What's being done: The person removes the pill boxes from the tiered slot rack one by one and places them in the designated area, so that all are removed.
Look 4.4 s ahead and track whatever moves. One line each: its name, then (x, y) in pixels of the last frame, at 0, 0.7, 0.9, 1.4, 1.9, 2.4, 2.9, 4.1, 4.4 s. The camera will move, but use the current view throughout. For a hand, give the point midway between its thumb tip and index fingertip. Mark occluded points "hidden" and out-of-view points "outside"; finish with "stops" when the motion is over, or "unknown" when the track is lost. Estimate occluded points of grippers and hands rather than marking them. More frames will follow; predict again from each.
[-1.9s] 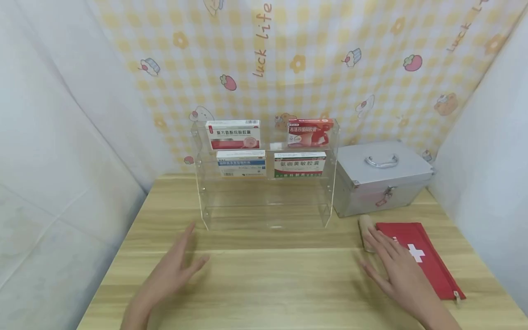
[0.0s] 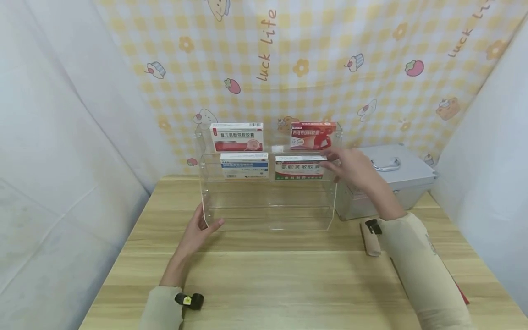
white, green and pink pill box: (300, 169) (302, 159) (306, 149) (304, 183) (311, 235) (310, 247) stops
right hand: (319, 160) (323, 149) (329, 138) (330, 175) (331, 225) (327, 236) (328, 236) (319, 207) (277, 165)

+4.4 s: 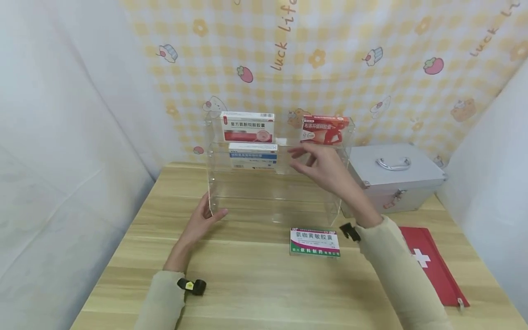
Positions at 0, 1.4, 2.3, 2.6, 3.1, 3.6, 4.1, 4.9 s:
white and blue pill box: (253, 157) (244, 147) (246, 239) stops
right hand: (288, 159) (266, 145) (259, 227) (261, 228) (261, 228) (325, 141) (337, 122) (338, 122)

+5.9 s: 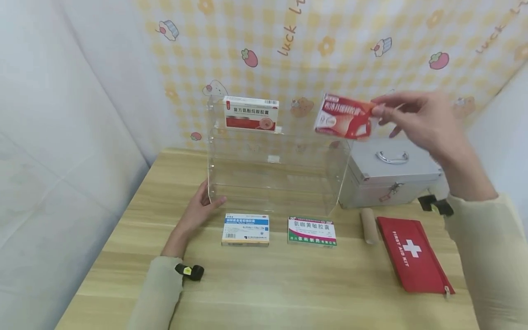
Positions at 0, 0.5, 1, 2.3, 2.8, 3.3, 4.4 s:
red pill box: (345, 117) (322, 233) (315, 266) (314, 265) (314, 270) stops
right hand: (373, 110) (340, 222) (328, 254) (330, 251) (313, 184) (279, 103) (271, 93)

